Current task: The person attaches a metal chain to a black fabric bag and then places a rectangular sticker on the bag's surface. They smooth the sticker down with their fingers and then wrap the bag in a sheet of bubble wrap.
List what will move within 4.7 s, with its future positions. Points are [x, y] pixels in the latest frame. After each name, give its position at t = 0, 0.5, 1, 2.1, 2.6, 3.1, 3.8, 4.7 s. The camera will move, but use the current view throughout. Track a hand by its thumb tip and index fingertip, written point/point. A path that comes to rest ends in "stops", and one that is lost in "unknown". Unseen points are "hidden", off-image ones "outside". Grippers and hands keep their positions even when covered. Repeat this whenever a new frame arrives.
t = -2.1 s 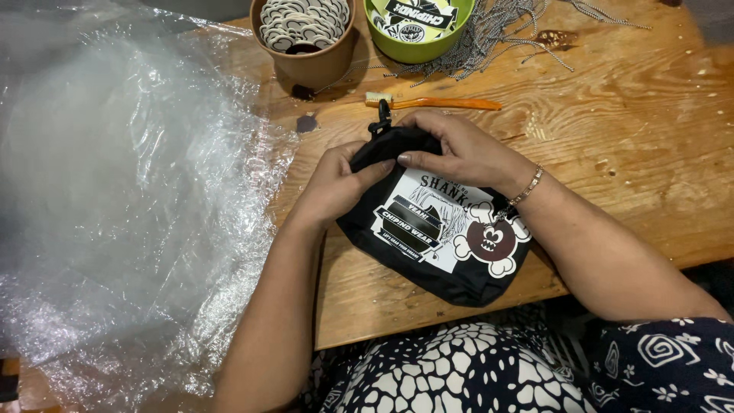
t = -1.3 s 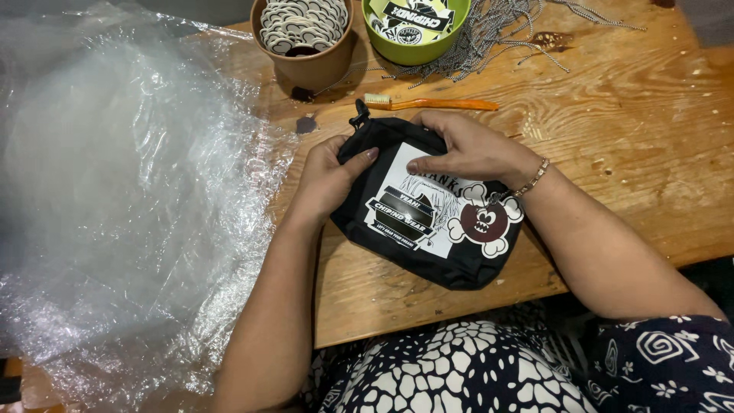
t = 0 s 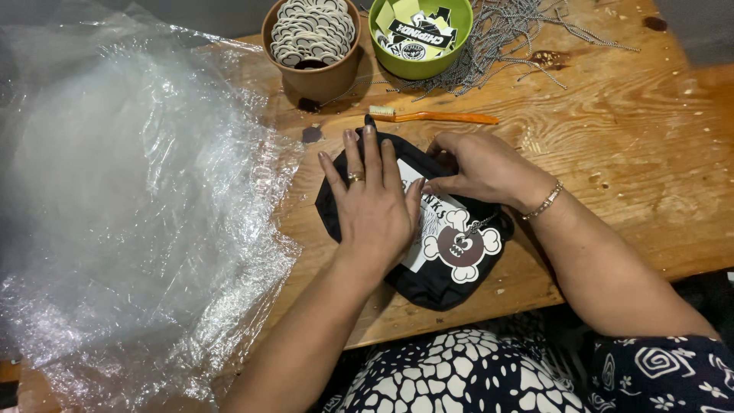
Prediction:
black fabric pouch with card, sticker and skull tag: [413, 218] [412, 218] [412, 219] [409, 212] [406, 218] stops
left hand: [421, 178]/[387, 142] [407, 188]/[377, 150] [411, 190]/[386, 147] [414, 190]/[382, 151] [415, 200]/[386, 157] [414, 199]/[382, 155] [411, 199]/[379, 156] [404, 209]/[379, 156]
right hand: [425, 187]/[426, 157] [428, 189]/[433, 159] [396, 142]/[395, 119] [414, 176]/[402, 142] [410, 221]/[404, 167] [416, 238]/[411, 189] [411, 236]/[407, 185] [394, 210]/[392, 161]

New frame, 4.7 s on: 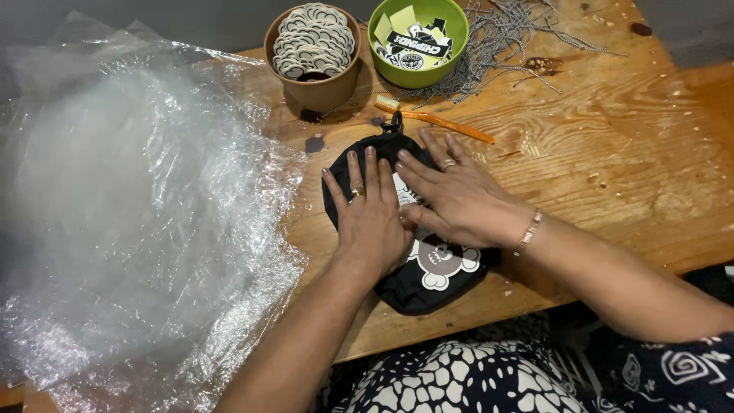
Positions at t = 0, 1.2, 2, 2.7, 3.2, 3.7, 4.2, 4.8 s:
left hand: [409, 214]/[382, 163] [412, 204]/[371, 161] [404, 203]/[372, 159] [405, 206]/[369, 160] [406, 200]/[367, 160] [407, 197]/[366, 160] [400, 205]/[366, 159] [403, 203]/[366, 160]
right hand: [400, 216]/[396, 167] [417, 222]/[413, 178] [391, 203]/[377, 164] [405, 209]/[386, 185] [404, 186]/[388, 166] [424, 231]/[420, 207] [396, 198]/[397, 176] [396, 198]/[379, 174]

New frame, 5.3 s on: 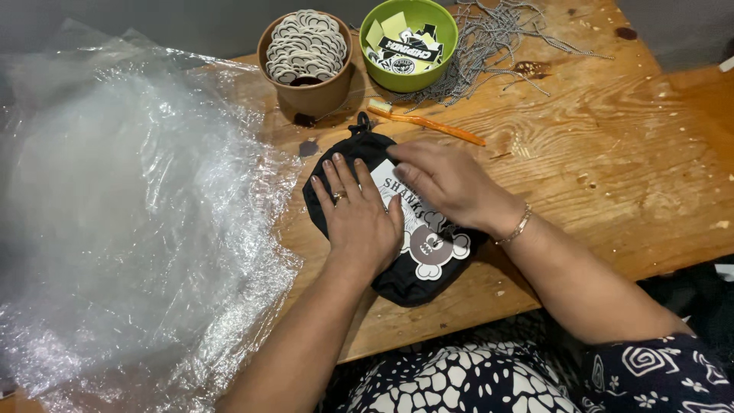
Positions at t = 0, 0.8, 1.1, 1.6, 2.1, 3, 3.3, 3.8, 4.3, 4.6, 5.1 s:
black fabric pouch with card, sticker and skull tag: [392, 217] [391, 216] [391, 217] [393, 217] [394, 215] [399, 202] [403, 191] [416, 197] [421, 208] [424, 215] [424, 215]
clear plastic bag: hidden hidden hidden hidden hidden hidden [157, 187] [173, 176] [238, 132] [332, 134] [371, 116]
left hand: [397, 200]/[356, 164] [390, 209]/[353, 165] [398, 195]/[345, 171] [359, 208]/[343, 175] [375, 215]/[353, 194] [238, 175]/[218, 172] [174, 196]/[131, 200] [198, 191]/[173, 201] [233, 185]/[227, 191] [368, 207]/[364, 208] [283, 219]/[280, 187]
right hand: [403, 162]/[383, 154] [376, 210]/[369, 177] [436, 173]/[442, 179] [417, 191]/[414, 163] [422, 178]/[414, 158] [426, 164]/[415, 143] [431, 153]/[421, 133] [442, 161]/[431, 142] [446, 164]/[437, 147] [472, 101]/[437, 104] [441, 134]/[450, 149]

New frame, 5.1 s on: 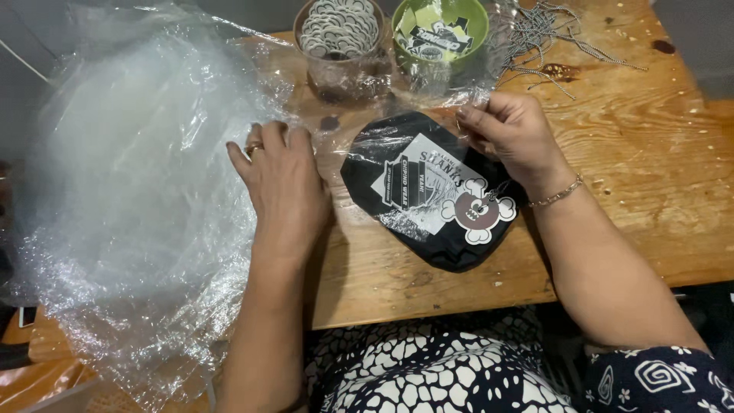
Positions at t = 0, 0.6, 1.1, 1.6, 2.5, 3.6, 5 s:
black fabric pouch with card, sticker and skull tag: [430, 190] [430, 190] [430, 190] [430, 190] [430, 190] [440, 186] [519, 187]
clear plastic bag: [396, 86] [411, 104] [388, 96] [368, 156] [370, 162] [338, 176] [338, 174]
left hand: [300, 176]/[301, 145] [386, 208]/[395, 205] [401, 209]/[377, 148] [424, 144]/[413, 146] [407, 143]/[414, 153] [378, 166]/[355, 115] [424, 182]/[417, 146]
right hand: [461, 112]/[469, 128] [530, 59]/[474, 89] [456, 123]/[463, 125] [418, 219]/[415, 210] [423, 151]/[423, 133] [443, 171]/[456, 149] [541, 152]/[531, 137]

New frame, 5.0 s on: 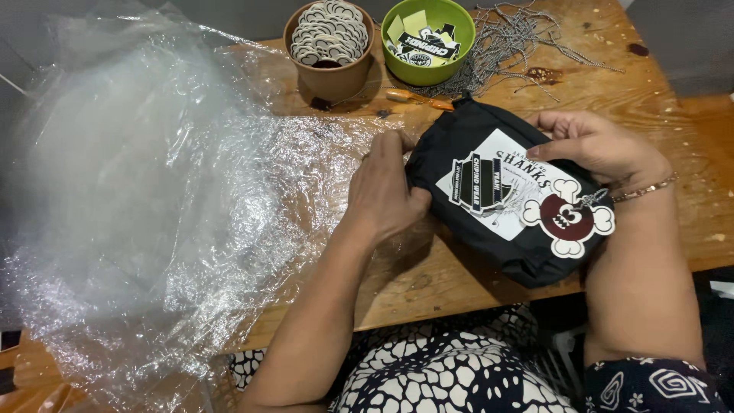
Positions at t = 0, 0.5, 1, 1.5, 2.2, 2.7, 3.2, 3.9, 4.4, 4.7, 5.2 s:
black fabric pouch with card, sticker and skull tag: [509, 190] [466, 186] [435, 172] [431, 169] [426, 159] [425, 159] [426, 158] [423, 167] [403, 169] [401, 176] [397, 183]
left hand: [418, 189]/[409, 154] [398, 171]/[394, 154] [387, 168]/[370, 148] [385, 172]/[392, 160] [384, 217]/[368, 201] [389, 230]/[392, 223] [430, 228]/[417, 216] [422, 171]/[385, 141] [422, 166]/[378, 142] [433, 149]/[381, 129] [388, 114]/[371, 110]
right hand: [528, 156]/[517, 142] [479, 158]/[470, 138] [441, 154]/[447, 132] [413, 264]/[408, 199] [415, 217]/[424, 194] [410, 201]/[420, 190] [408, 219]/[418, 214] [444, 155]/[443, 140] [433, 157]/[426, 149] [439, 170]/[432, 154] [437, 176]/[433, 166]

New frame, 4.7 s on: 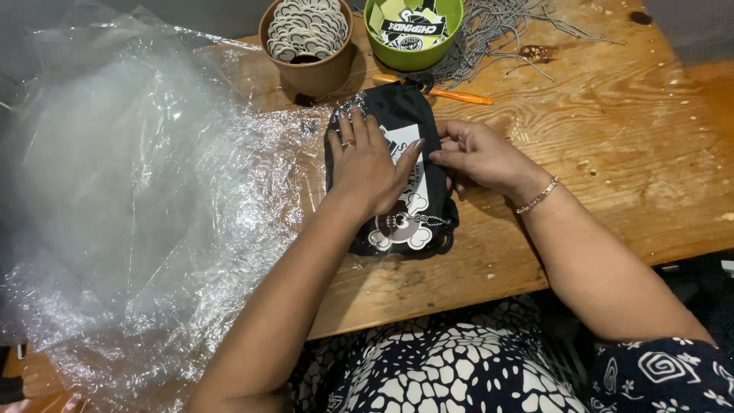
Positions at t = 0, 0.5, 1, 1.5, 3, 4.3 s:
black fabric pouch with card, sticker and skull tag: [390, 170] [389, 177] [388, 185] [388, 193] [362, 179] [373, 187]
clear plastic bag: [319, 178] [320, 181] [329, 189] [330, 192] [325, 174] [325, 181]
left hand: [421, 141]/[369, 122] [377, 104]/[359, 102] [365, 101]/[349, 100] [372, 98]/[368, 87] [396, 163]/[358, 133] [374, 158]/[340, 131]
right hand: [431, 161]/[423, 144] [429, 167]/[425, 157] [428, 177]/[420, 162] [424, 190]/[411, 152] [418, 183]/[419, 150] [416, 158]/[441, 126]

